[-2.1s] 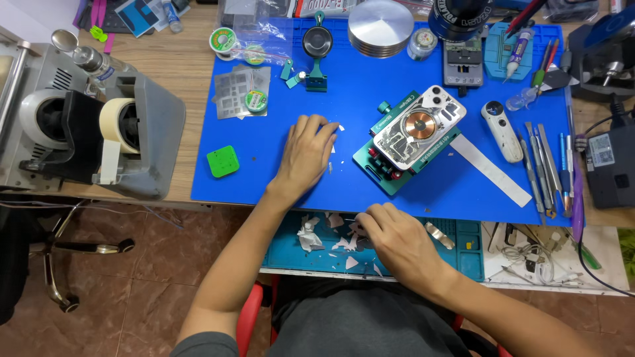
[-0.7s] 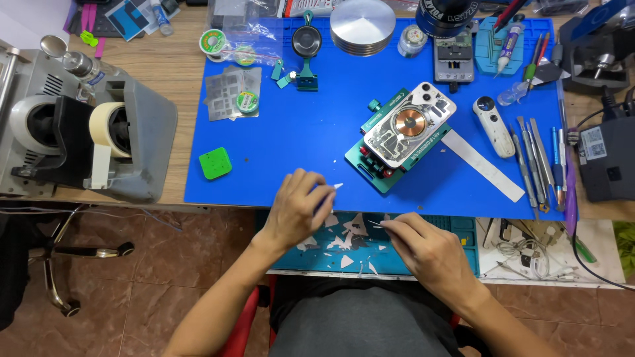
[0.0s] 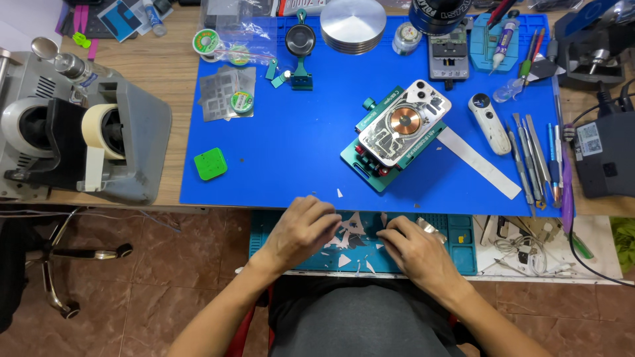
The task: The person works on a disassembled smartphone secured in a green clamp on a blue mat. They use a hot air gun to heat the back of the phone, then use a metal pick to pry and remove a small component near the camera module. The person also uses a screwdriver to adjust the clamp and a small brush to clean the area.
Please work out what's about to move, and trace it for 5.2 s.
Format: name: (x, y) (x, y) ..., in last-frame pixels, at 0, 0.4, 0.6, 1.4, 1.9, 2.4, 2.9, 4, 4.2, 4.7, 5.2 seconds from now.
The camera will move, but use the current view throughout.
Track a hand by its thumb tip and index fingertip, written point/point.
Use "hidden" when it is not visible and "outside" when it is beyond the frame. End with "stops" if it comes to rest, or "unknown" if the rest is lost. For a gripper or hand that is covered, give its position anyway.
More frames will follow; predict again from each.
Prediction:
white smartphone in green clamp: (404, 122) (404, 122) (404, 122) (404, 122) (404, 122) (403, 124) (382, 138) (380, 137) stops
small white glass shard: (339, 193) (339, 193) (343, 210) hidden hidden hidden hidden hidden hidden hidden hidden
left hand: (338, 219)/(334, 218) (336, 205)/(333, 182) (340, 217)/(340, 202) (340, 245)/(338, 239) (362, 206)/(334, 162) (389, 178)/(343, 118) (357, 185)/(334, 111) (356, 187)/(328, 119) (358, 182)/(330, 117) (333, 124)/(335, 120) (320, 130)/(326, 121)
right hand: (384, 243)/(382, 230) (365, 271)/(370, 260) (367, 279)/(374, 273) (368, 264)/(366, 255) (462, 160)/(459, 136) (436, 145)/(444, 103) (448, 170)/(445, 149) (445, 115)/(432, 108) (447, 119)/(434, 110) (401, 132)/(397, 125) (452, 131)/(445, 125)

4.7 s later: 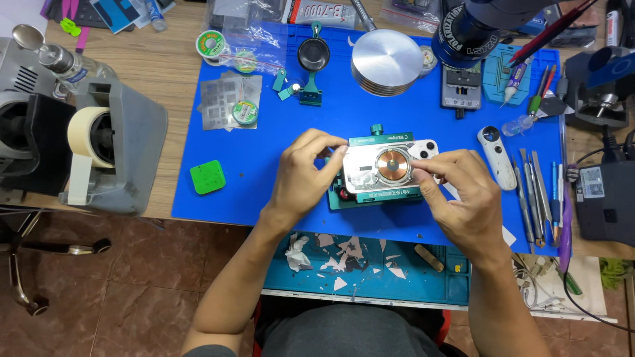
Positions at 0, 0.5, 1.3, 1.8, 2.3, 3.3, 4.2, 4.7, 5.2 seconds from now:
small black-handled brush: hidden hidden hidden hidden (451, 291) (451, 291) (450, 259) (502, 239) (527, 196)
left hand: (344, 149)/(347, 144) (330, 153)/(337, 145) (324, 192)/(327, 176) (341, 221)/(334, 163) (347, 210)/(342, 139) (309, 191)/(313, 182) (338, 280)/(336, 267) (354, 304)/(354, 296) (350, 294)/(347, 291)
right hand: (417, 167)/(414, 160) (467, 167)/(460, 160) (462, 181)/(458, 175) (443, 201)/(436, 177) (437, 188)/(427, 180) (453, 214)/(444, 216) (452, 276)/(463, 279) (505, 248)/(502, 231) (543, 193)/(550, 178)

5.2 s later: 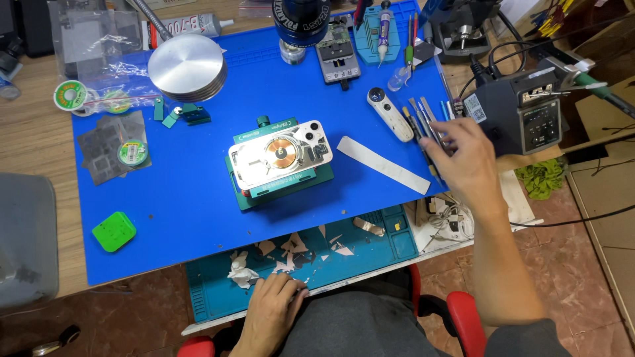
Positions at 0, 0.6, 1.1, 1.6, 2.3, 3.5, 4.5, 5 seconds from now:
white smartphone in green clamp: (281, 155) (281, 155) (281, 155) (282, 155) (269, 183) stops
left hand: (306, 293)/(302, 291) (283, 265)/(299, 282) (222, 236)/(210, 203) (278, 196)/(221, 127) (261, 224)/(206, 149) (192, 200)/(183, 180) stops
right hand: (430, 139)/(434, 122) (331, 248)/(325, 241) (353, 160)/(354, 140) (380, 113)/(388, 103) (371, 127)/(367, 132) (498, 115)/(492, 101) (481, 150)/(472, 142) (456, 152)/(452, 145)

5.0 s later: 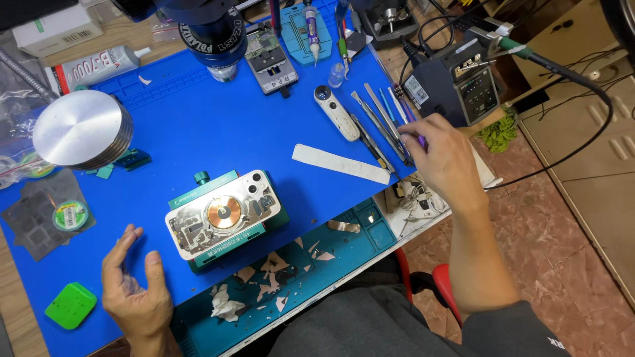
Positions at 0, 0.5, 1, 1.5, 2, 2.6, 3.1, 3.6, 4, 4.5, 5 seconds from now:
thin silver metal pick: (381, 124) (381, 124) (376, 127) (400, 115) (394, 165) (302, 235) (296, 245) (321, 225) (389, 184) (366, 174) (330, 143)
left hand: (150, 252)/(133, 233) (151, 252)/(135, 233) (152, 253)/(135, 234) (148, 255)/(135, 237) (141, 249)/(138, 233) (213, 188)/(214, 183) (222, 178)/(228, 175) (219, 181)/(225, 176) (209, 188)/(219, 181) (217, 186)/(222, 180) (216, 186)/(225, 180)
right hand: (406, 138)/(401, 131) (393, 145)/(399, 139) (388, 139)/(393, 136) (390, 141)/(386, 126) (409, 176)/(387, 168) (282, 243)/(274, 224) (267, 242)/(251, 226) (307, 238)/(298, 224) (372, 189)/(353, 161) (351, 159)/(342, 174) (396, 108)/(392, 99)

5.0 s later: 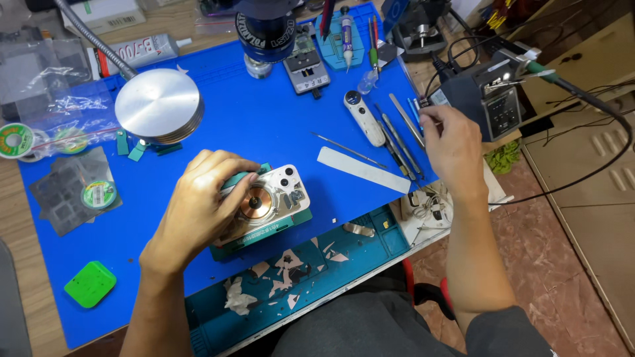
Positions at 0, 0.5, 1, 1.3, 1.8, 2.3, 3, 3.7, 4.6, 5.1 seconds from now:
black hot air gun with teal ring: hidden hidden (446, 189) (392, 191) (382, 183) (373, 183) (370, 173) (369, 175) (374, 167) (376, 161)
left hand: (253, 178)/(261, 173) (253, 179)/(261, 174) (240, 163)/(251, 158) (249, 153)/(260, 148) (251, 158)/(260, 150) (214, 117)/(197, 137) (210, 122)/(202, 136) (209, 128)/(202, 138) (208, 129)/(209, 136) (206, 128)/(210, 135)
right hand: (425, 120)/(420, 111) outside (505, 204)/(460, 189) (414, 170)/(427, 165) (403, 166)/(412, 158) (390, 156)/(404, 156) (396, 150)/(410, 142) (392, 144)/(406, 135) (395, 139)/(407, 137) (394, 124)/(409, 126)

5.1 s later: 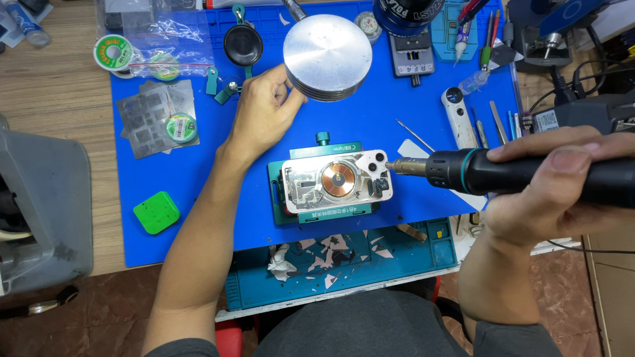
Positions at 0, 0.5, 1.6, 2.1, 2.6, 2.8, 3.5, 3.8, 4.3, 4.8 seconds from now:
black hot air gun with teal ring: (516, 176) (519, 176) (628, 132) hidden hidden hidden hidden hidden hidden hidden
left hand: (300, 88)/(301, 96) (304, 88)/(296, 99) (292, 90)/(272, 103) (300, 92)/(306, 97) (300, 83)/(307, 78) (303, 79)/(307, 77) (303, 83)/(309, 78) (304, 84)/(310, 78) (303, 84)/(312, 77) (344, 127)/(352, 124)
right hand: (566, 141)/(576, 148) (556, 148)/(574, 150) outside unknown

